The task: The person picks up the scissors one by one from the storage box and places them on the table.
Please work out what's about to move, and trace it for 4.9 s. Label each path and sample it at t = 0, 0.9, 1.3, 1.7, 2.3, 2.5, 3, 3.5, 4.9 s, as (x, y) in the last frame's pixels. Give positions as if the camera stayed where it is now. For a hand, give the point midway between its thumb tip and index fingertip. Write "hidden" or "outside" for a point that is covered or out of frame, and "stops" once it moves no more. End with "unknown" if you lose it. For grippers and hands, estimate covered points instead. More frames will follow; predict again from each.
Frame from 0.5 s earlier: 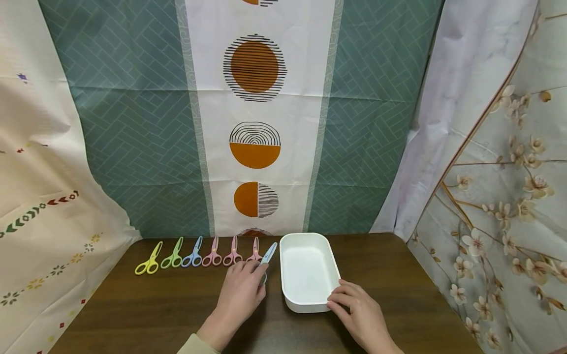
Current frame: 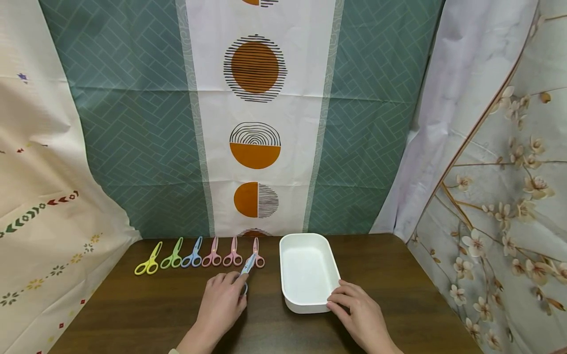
light blue scissors: (247, 268) (216, 285) (215, 285) (214, 287) (208, 287) (201, 289) (178, 288) (164, 288) (148, 289)
left hand: (243, 288) (213, 303) (213, 304) (221, 310) (216, 312) (210, 312) (188, 310) (174, 308) (158, 310)

